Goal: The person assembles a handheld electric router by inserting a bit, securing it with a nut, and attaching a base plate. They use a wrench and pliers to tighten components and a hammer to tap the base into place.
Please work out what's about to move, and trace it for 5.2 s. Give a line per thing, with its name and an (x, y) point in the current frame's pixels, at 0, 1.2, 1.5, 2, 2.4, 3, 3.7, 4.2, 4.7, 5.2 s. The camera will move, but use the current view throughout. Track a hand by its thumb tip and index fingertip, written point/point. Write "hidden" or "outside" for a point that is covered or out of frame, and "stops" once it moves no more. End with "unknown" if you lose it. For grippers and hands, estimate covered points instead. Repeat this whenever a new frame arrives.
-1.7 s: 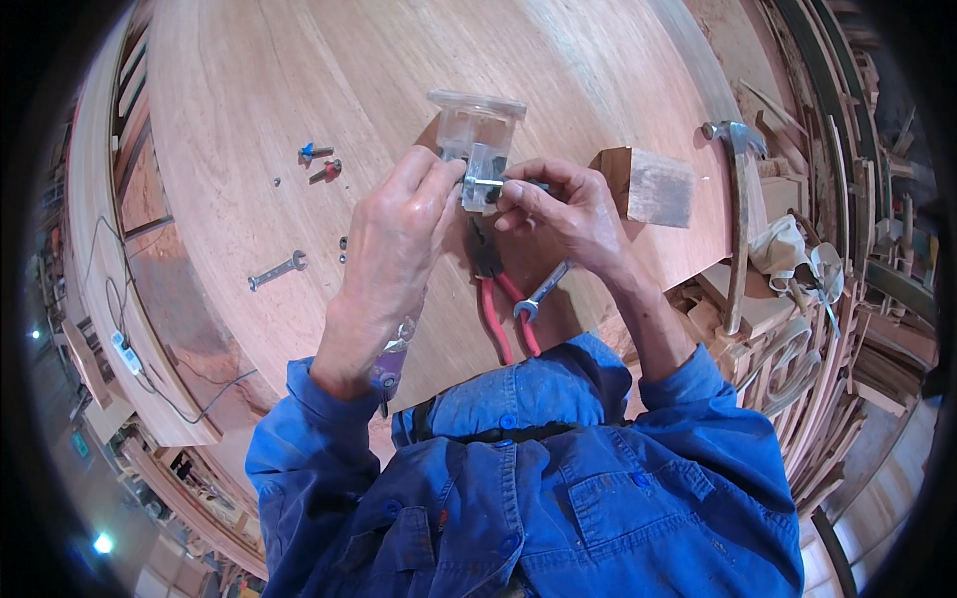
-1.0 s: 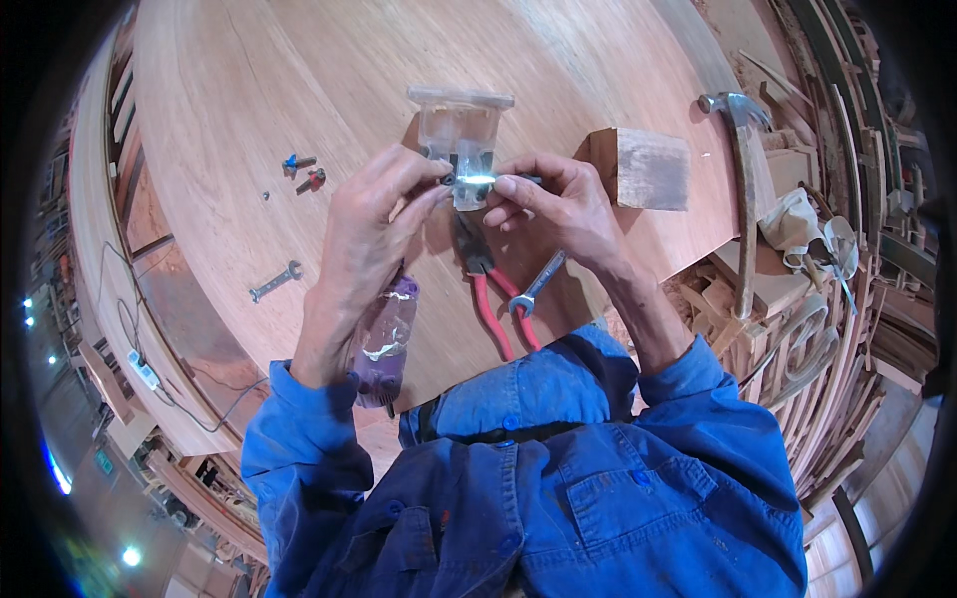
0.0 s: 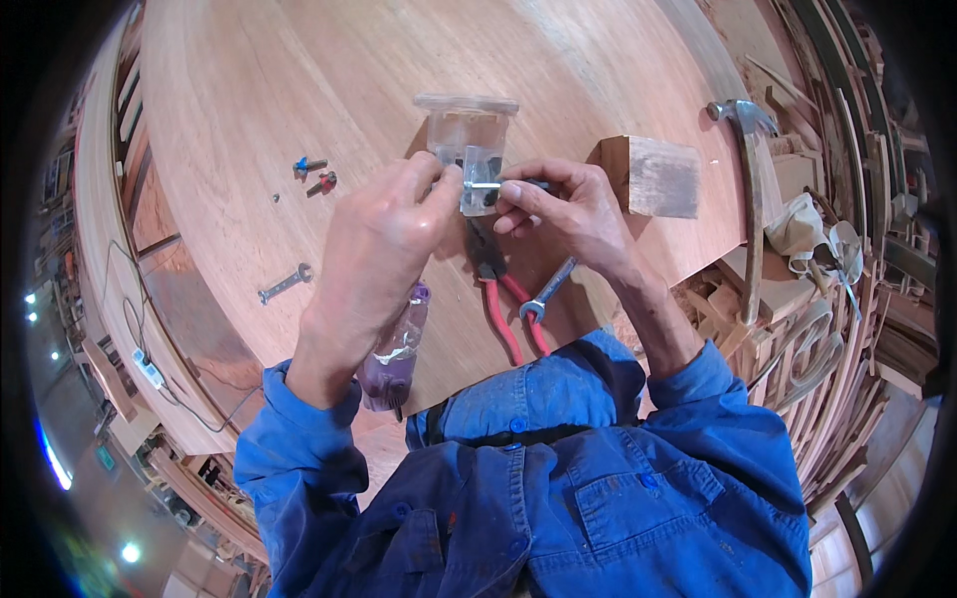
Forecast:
clear plastic router base: (467, 149) (413, 165) (406, 169) (399, 165) (401, 165) (439, 243) (439, 269) (428, 271) (417, 292) (413, 311)
purple router motor body: (395, 347) (395, 347) (395, 347) (395, 347) (390, 340) (399, 373) (423, 369) (417, 372) (400, 398) (399, 401)
bolt with black wing knob: (505, 185) (518, 209) stops
left hand: (438, 202)/(450, 180) (400, 164)/(398, 145) (388, 167)/(387, 149) (357, 265)/(353, 249) (418, 335)/(378, 293) (438, 381)/(380, 319) (455, 370)/(418, 311) (426, 334)/(423, 314) (421, 357)/(417, 308) (415, 355)/(407, 302)
right hand: (510, 183)/(495, 182) (514, 203)/(522, 169) (464, 229)/(472, 207) (458, 267)/(474, 236) (441, 137)/(444, 119) (490, 201)/(487, 176) (479, 226)/(484, 210) (473, 230)/(478, 214) (468, 243)/(468, 216) (477, 260)/(472, 228)

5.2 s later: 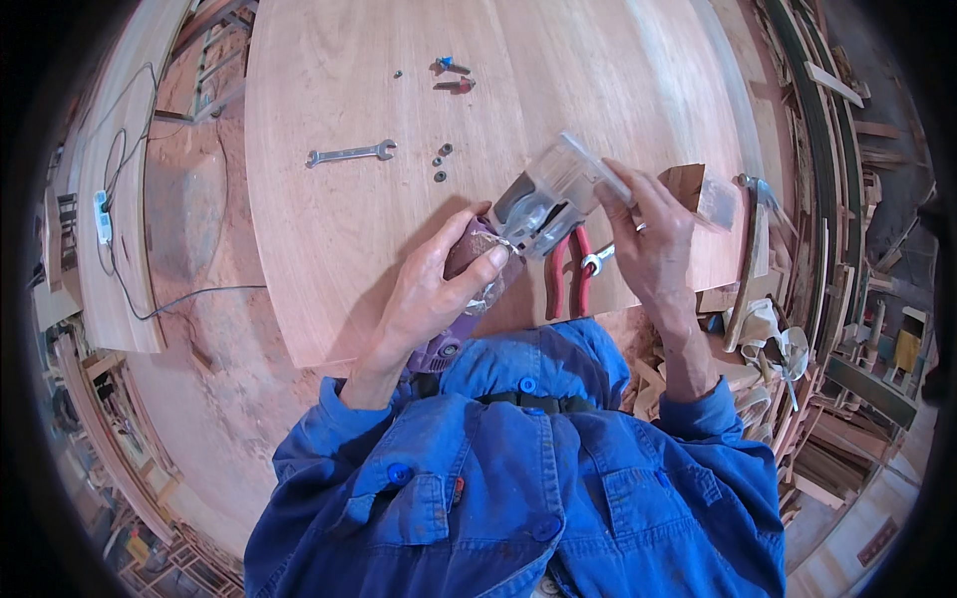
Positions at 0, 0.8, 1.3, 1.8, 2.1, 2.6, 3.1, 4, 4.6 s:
clear plastic router base: (552, 194) (556, 209) (532, 210) (536, 132) (541, 179) (519, 214) (522, 249) (474, 189) (478, 186)
purple router motor body: (468, 293) (472, 299) (470, 298) (486, 266) (502, 294) (495, 321) (497, 334) (471, 278) (463, 269)
bolt with black wing knob: (619, 180) (619, 180) (619, 180) (619, 180) (619, 180) (619, 180) (619, 180) (619, 180) (565, 220)
left hand: (499, 254)/(489, 216) (519, 272)/(506, 234) (515, 277)/(498, 235) (515, 221)/(495, 192) (522, 298)/(498, 248) (520, 327)/(490, 255) (528, 368)/(480, 266) (490, 250)/(464, 228) (491, 229)/(433, 243)
right hand: (603, 186)/(607, 164) (603, 203)/(610, 175) (575, 195)/(573, 169) (582, 131)/(510, 134) (585, 145)/(496, 156) (546, 218)/(481, 203) (520, 314)/(485, 235) (583, 213)/(593, 187) (565, 235)/(568, 225)

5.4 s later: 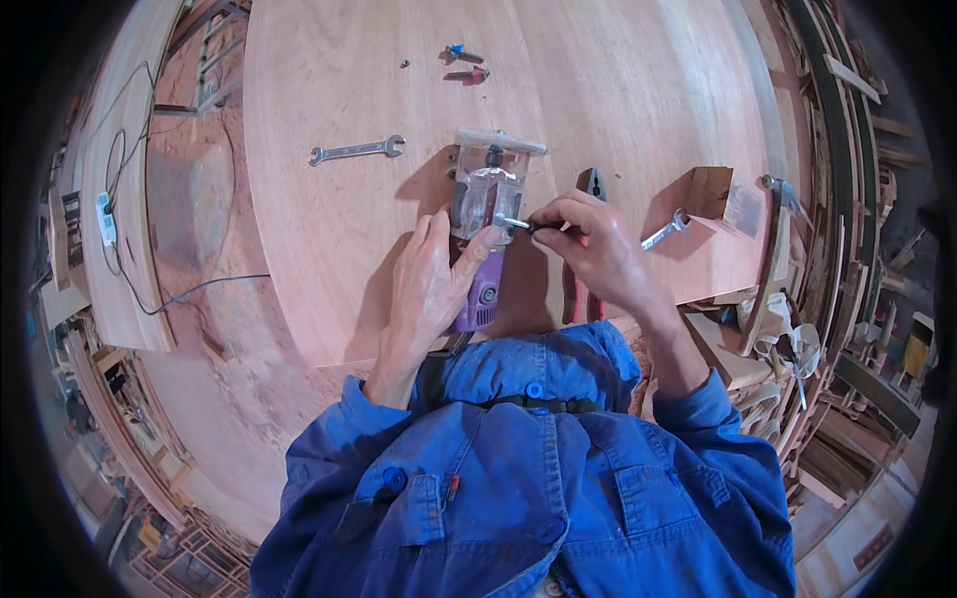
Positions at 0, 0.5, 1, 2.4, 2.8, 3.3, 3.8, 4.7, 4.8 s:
bolt with black wing knob: (526, 226) (524, 224) (526, 225) (548, 219) (546, 218) (542, 219) (537, 220) (522, 216) (524, 215)
dark metal nut: (452, 173) (452, 173) hidden hidden hidden (482, 221) stops
left hand: (501, 238)/(449, 230) (499, 240)/(449, 211) (442, 190)/(436, 167) (474, 235)/(480, 209) stops
right hand: (542, 237)/(542, 223) (532, 238)/(531, 212) (546, 240)/(544, 223) (539, 238)/(533, 221) (538, 238)/(532, 221) (532, 239)/(526, 226) (529, 238)/(522, 226) (526, 228)/(517, 240) (523, 236)/(520, 234)

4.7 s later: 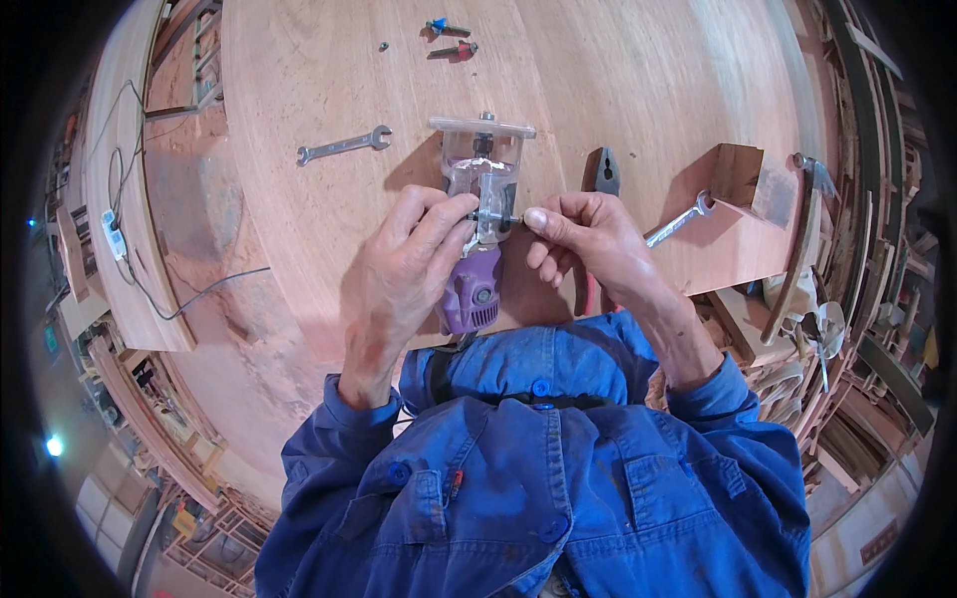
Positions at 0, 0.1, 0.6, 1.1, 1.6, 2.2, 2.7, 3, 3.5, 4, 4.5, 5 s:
clear plastic router base: (481, 176) (481, 176) (481, 176) (487, 178) (492, 178) (495, 173) (515, 184) stops
purple router motor body: (471, 278) (471, 278) (471, 278) (475, 277) (479, 277) (485, 273) (491, 280) stops
bolt with black wing knob: (513, 220) (515, 220) (513, 218) (523, 221) (525, 219) (535, 215) (558, 225) (556, 225) stops
dark metal nut: (474, 215) (475, 214) (470, 212) (472, 215) (478, 214) (484, 210) (505, 218) stops
dark metal nut: hidden hidden hidden hidden hidden hidden (440, 146) (456, 170) (486, 215) (495, 217) stops
thick metal nut: hidden hidden hidden hidden hidden (424, 139) (424, 139) (424, 139) (424, 139) (424, 139) (424, 139) (476, 214)
left hand: (465, 228)/(469, 202) (466, 228)/(469, 203) (473, 231)/(465, 202) (470, 225)/(445, 186) (476, 225)/(452, 187) (476, 222)/(466, 200) (468, 189)/(459, 177) (455, 139)/(448, 124) (488, 231)/(485, 212) (477, 231)/(487, 209) (443, 168)/(439, 144) (477, 213)/(478, 201)
right hand: (528, 219)/(521, 231) (525, 229)/(523, 225) (529, 220)/(519, 232) (538, 223)/(542, 225) (530, 221)/(541, 224) (544, 217)/(551, 224) (569, 226)/(567, 237) (567, 226)/(568, 237) (559, 226)/(560, 233) stops

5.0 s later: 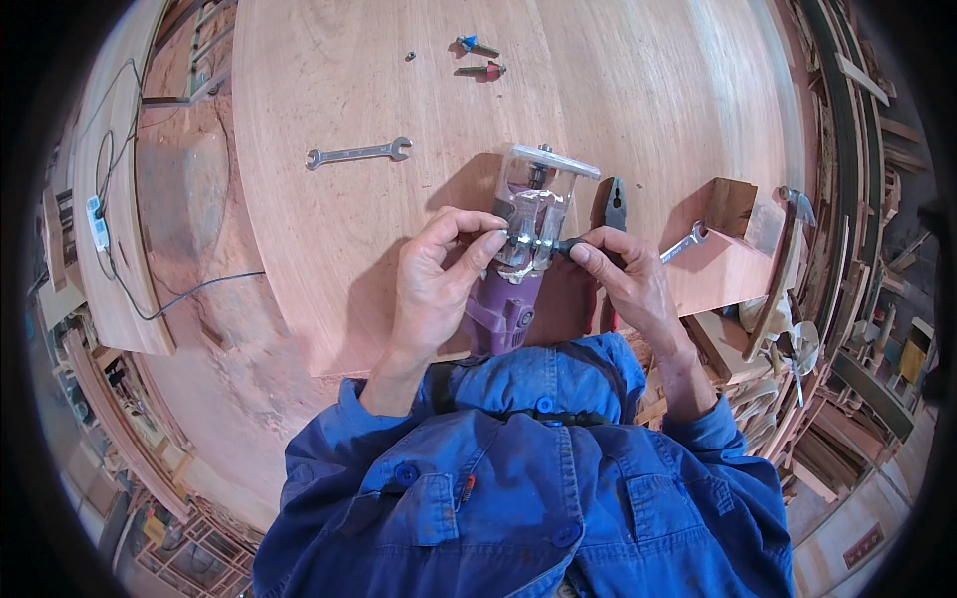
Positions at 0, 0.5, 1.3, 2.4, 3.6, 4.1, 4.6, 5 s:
small silver nut: (410, 55) (410, 55) (410, 55) (504, 233) stops
left hand: (497, 233)/(497, 221) (502, 244)/(503, 230) (497, 250)/(502, 240) (498, 243)/(496, 227) stops

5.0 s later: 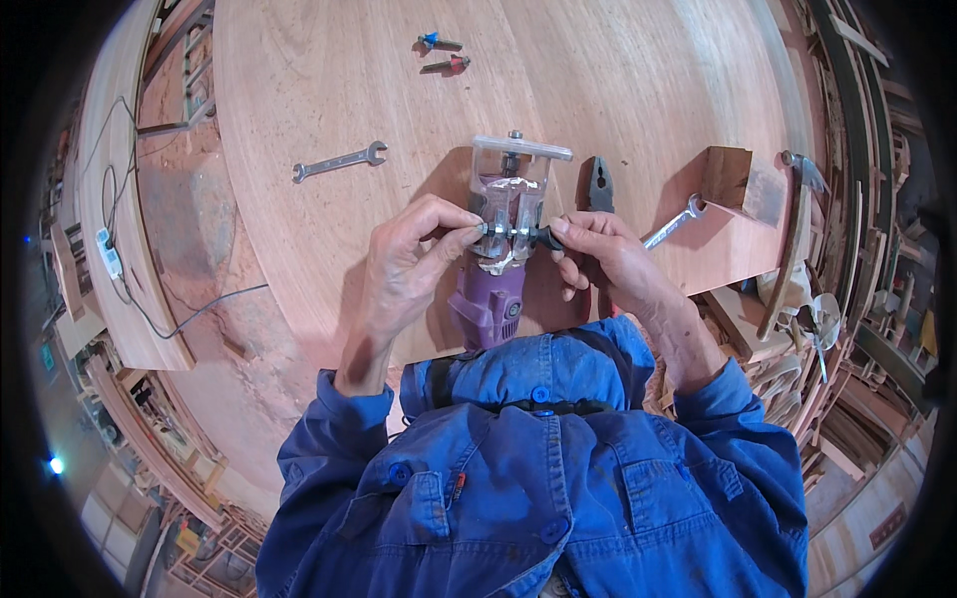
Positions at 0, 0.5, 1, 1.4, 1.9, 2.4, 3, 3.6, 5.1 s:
small silver open-ended wrench: (338, 161) (338, 161) (338, 161) (338, 161) (338, 161) (342, 170) (404, 226) (414, 252) (340, 192)
left hand: (470, 235)/(475, 226) (472, 236)/(476, 229) (474, 238)/(477, 231) (474, 235)/(476, 229) (477, 237)/(481, 230) (350, 181)/(340, 160) (400, 209)/(394, 203) (432, 226)/(442, 201) (332, 196)/(321, 159)
right hand: (559, 220)/(561, 256) (566, 216)/(557, 250) (561, 224)/(560, 240) (554, 219)/(546, 258) (549, 250)/(559, 235) (551, 251)/(557, 228) (548, 251)/(555, 232) (545, 251)/(551, 232) (683, 233)/(690, 207)

